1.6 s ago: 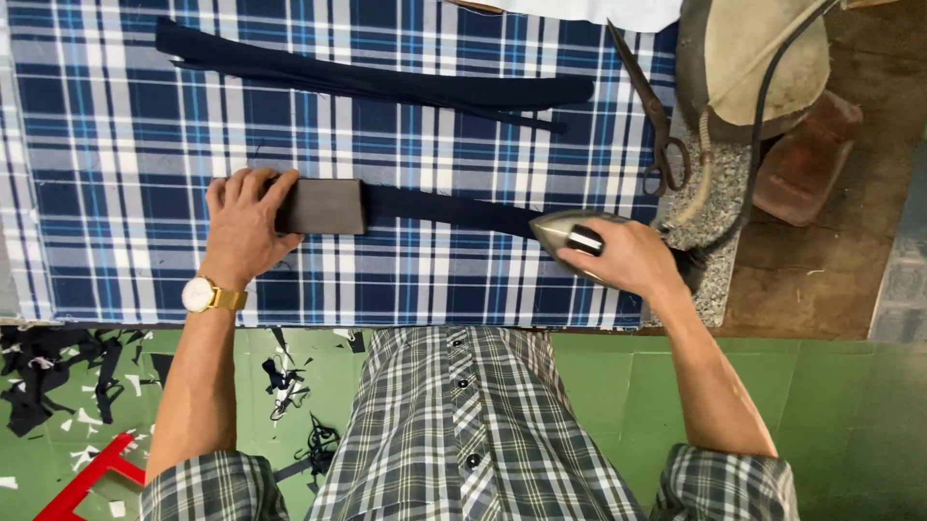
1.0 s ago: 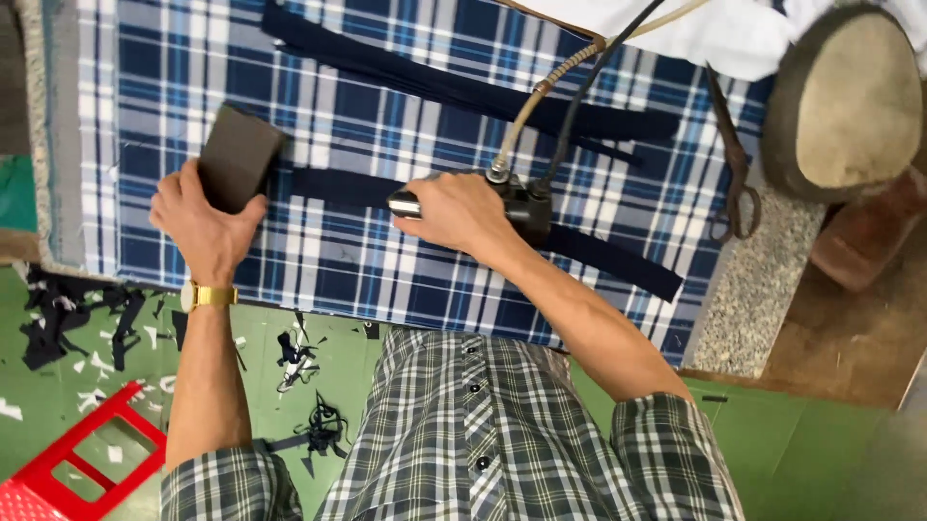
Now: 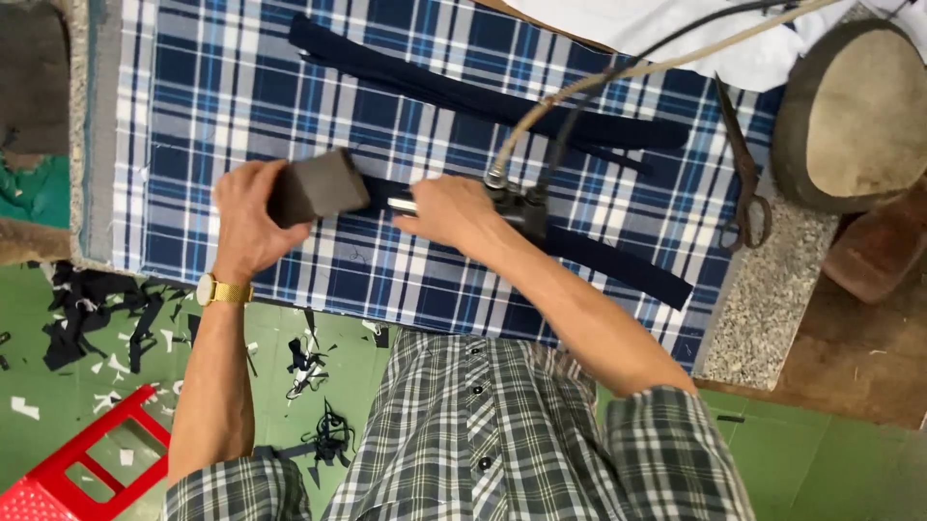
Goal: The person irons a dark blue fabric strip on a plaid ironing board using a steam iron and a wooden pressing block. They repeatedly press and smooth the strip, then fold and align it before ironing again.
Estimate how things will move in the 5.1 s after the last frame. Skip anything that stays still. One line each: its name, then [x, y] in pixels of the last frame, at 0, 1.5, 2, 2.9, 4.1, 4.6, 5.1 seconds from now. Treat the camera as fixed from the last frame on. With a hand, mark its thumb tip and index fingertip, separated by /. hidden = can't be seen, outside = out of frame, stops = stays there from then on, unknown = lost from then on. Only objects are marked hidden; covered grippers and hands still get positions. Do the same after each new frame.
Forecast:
steam iron: [469, 211] [682, 309] [454, 210] [504, 228] [705, 317] [614, 264] [405, 177]
dark rectangular pressing block: [304, 191] [315, 164] [242, 163] [296, 186] [536, 237] [421, 202] [245, 161]
left hand: [313, 230]/[288, 165] [324, 199]/[287, 156] [272, 194]/[209, 162] [308, 223]/[272, 163] [522, 264]/[553, 211] [410, 237]/[416, 174] [261, 195]/[207, 156]
right hand: [402, 222]/[425, 220] [638, 291]/[654, 287] [377, 227]/[400, 212] [422, 245]/[456, 229] [654, 303]/[671, 296] [544, 268]/[564, 247] [331, 203]/[354, 182]

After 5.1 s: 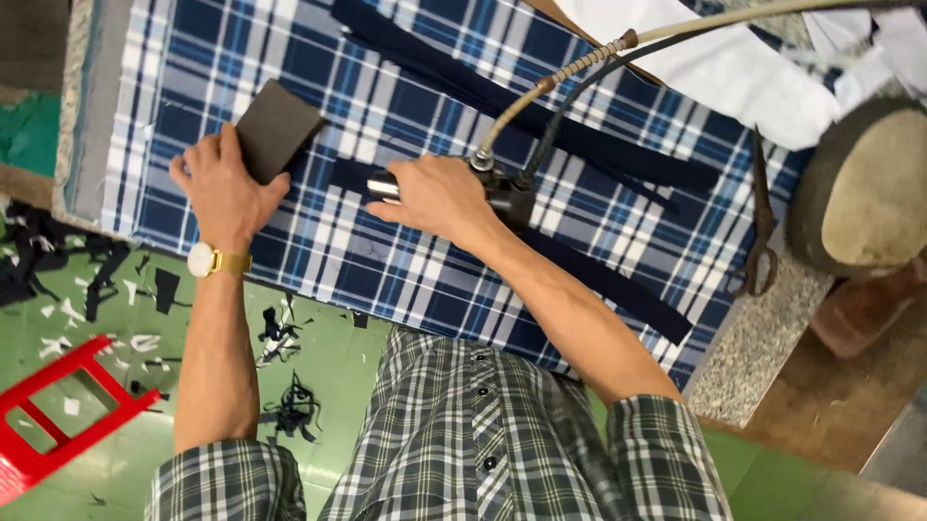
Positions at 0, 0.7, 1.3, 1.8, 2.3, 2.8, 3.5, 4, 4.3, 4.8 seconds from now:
steam iron: [452, 191] [510, 232] [700, 349] [722, 367] [721, 358] [574, 258] [602, 285] [730, 364] [719, 365] [641, 311]
dark rectangular pressing block: [269, 137] [309, 157] [459, 216] [590, 277] [545, 254] [383, 194] [383, 196] [523, 253] [561, 274] [454, 238]
left hand: [282, 177]/[228, 127] [308, 204]/[282, 132] [436, 245]/[466, 189] [570, 304]/[616, 260] [520, 285]/[564, 232] [363, 228]/[375, 165] [369, 232]/[378, 166] [501, 279]/[538, 231] [543, 297]/[586, 256] [440, 265]/[451, 209]
right hand: [373, 209]/[395, 185] [432, 236]/[460, 226] [662, 316]/[671, 321] [685, 337]/[694, 344] [670, 344]/[678, 331] [497, 266]/[518, 251] [538, 282]/[556, 284] [686, 342]/[690, 341] [676, 347]/[683, 339] [583, 308]/[597, 283]

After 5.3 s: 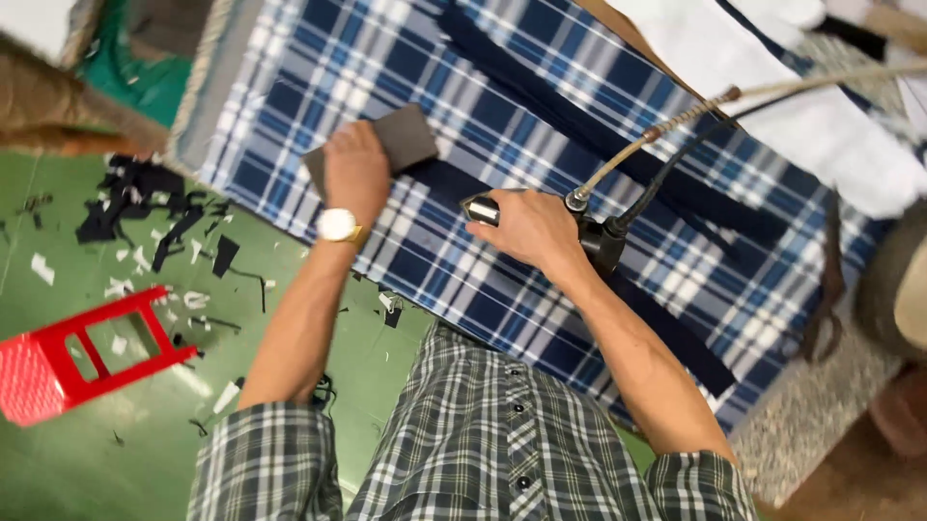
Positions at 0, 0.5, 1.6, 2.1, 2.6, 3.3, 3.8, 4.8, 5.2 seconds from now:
steam iron: [543, 232] [500, 197] [754, 406] [693, 343] [524, 205] [507, 202] [660, 319] [756, 413] [771, 425]
dark rectangular pressing block: [371, 151] [378, 159] [378, 138] [380, 141] [325, 128] [341, 134] [467, 196] [531, 282] [541, 329]
left hand: [373, 152]/[363, 126] [379, 169]/[370, 129] [380, 180]/[356, 131] [382, 184]/[359, 126] [341, 166]/[301, 115] [348, 176]/[316, 118] [458, 228]/[497, 177] [513, 312]/[560, 268] [553, 293]/[558, 267]
right hand: [469, 229]/[492, 206] [426, 202]/[456, 185] [714, 384]/[723, 364] [632, 329]/[648, 296] [451, 211]/[470, 201] [434, 199]/[454, 199] [599, 300]/[613, 302] [708, 376]/[715, 376] [733, 385]/[739, 394]

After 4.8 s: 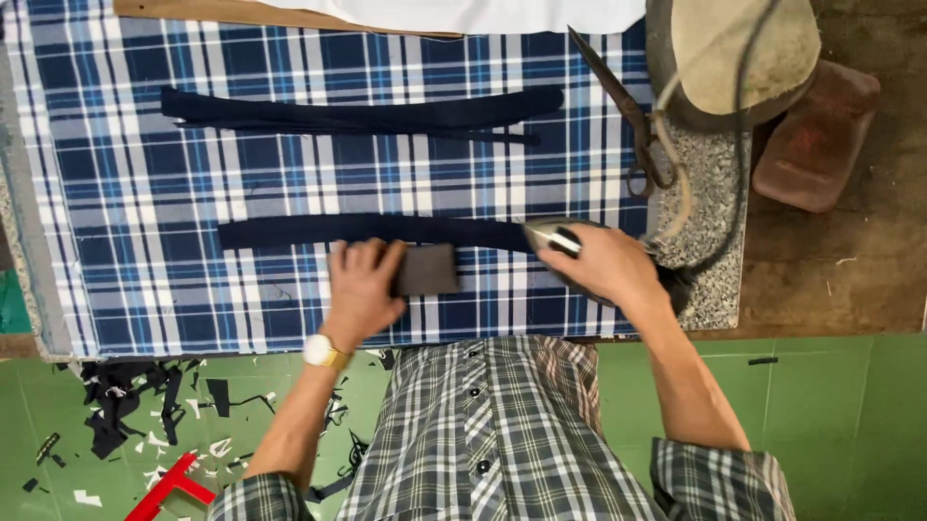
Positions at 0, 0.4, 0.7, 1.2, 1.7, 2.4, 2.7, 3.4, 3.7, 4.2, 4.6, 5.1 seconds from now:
steam iron: [601, 265] [626, 266] [634, 267] [627, 262] [626, 259] [621, 256] [620, 255] [620, 255] [617, 258] [548, 185] [546, 171] [546, 171]
dark rectangular pressing block: [397, 269] [430, 302] stops
thin dark blue fabric strip: [358, 132] [358, 132] [358, 132] [379, 171] [320, 144] [285, 166] [286, 167] [313, 216] [307, 225] [325, 244] [322, 249] [342, 254]
left hand: [396, 303]/[402, 245] [402, 269]/[396, 245] [387, 164]/[383, 138] [448, 155]/[447, 151] [283, 133]/[285, 121] [347, 195]/[349, 185] [420, 173]/[426, 162] [421, 220]/[437, 218] [429, 243]/[441, 238] [433, 264]/[442, 261] [441, 263]/[452, 265] [459, 273]/[471, 272]
right hand: [541, 260]/[560, 254] [573, 253]/[597, 254] [581, 250]/[603, 247] [578, 246]/[599, 239] [579, 241]/[601, 238] [573, 246]/[598, 236] [574, 246]/[600, 236] [574, 240]/[599, 231] [568, 251]/[592, 237] [486, 181]/[512, 161] [495, 197]/[488, 186] [487, 254]/[475, 252]

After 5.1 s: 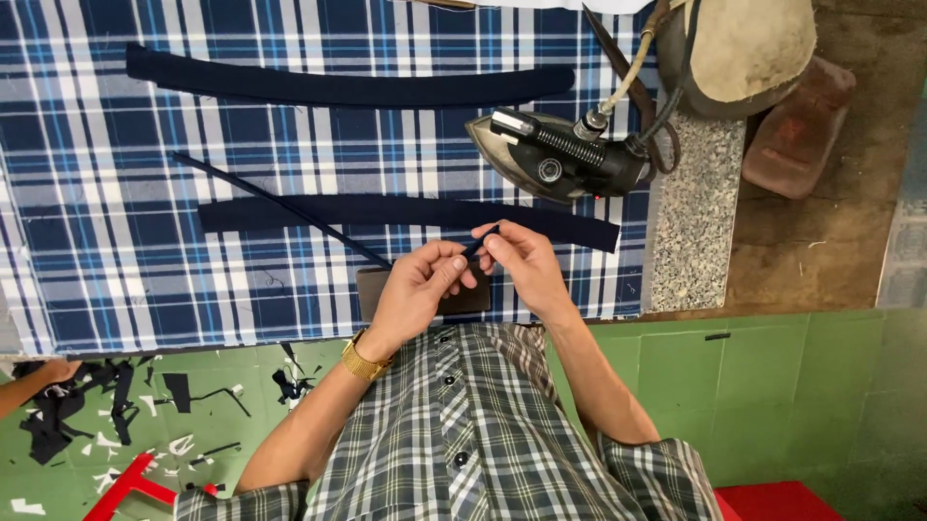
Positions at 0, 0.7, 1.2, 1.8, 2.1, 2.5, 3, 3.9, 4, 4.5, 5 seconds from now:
thin dark blue fabric strip: [336, 234] [339, 236] [341, 239] [339, 238] [340, 236] [339, 238] [339, 237] [341, 236] [340, 236] [343, 236] [354, 258]
left hand: [461, 257]/[473, 257] [453, 258]/[468, 272] [458, 267]/[468, 283] [477, 273]/[476, 257] [467, 262]/[472, 262] [465, 265]/[473, 273] [475, 268]/[478, 265] [476, 266]/[482, 272] [477, 267]/[481, 269] [478, 263]/[480, 261] [434, 263]/[438, 254]
right hand: [490, 238]/[476, 236] [496, 247]/[477, 235] [494, 257]/[478, 236] [485, 257]/[476, 249] [497, 254]/[479, 251] [487, 265]/[472, 253] [492, 257]/[475, 248] [480, 261]/[473, 259] [480, 258]/[474, 258] [492, 249]/[488, 260] [527, 223]/[524, 247]

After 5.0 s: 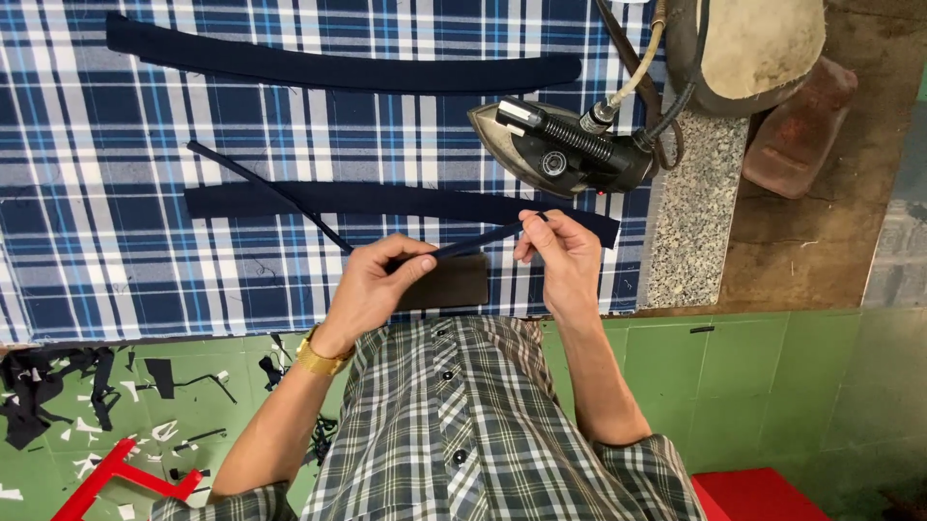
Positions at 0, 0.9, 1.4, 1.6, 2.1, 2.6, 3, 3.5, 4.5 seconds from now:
thin dark blue fabric strip: [352, 252] [340, 245] [233, 141] [263, 107] [268, 100] stops
left hand: [435, 258]/[440, 249] [370, 242]/[372, 233] [251, 132]/[250, 134] [335, 161]/[338, 138] [400, 186]/[401, 152] [413, 190]/[408, 149] stops
right hand: [532, 218]/[527, 243] [534, 209]/[531, 236] [421, 167]/[423, 171] [421, 158]/[422, 163] [423, 158]/[426, 163] [425, 153]/[426, 165] [446, 172]/[442, 161] [422, 186]/[422, 150] [426, 165]/[431, 156]

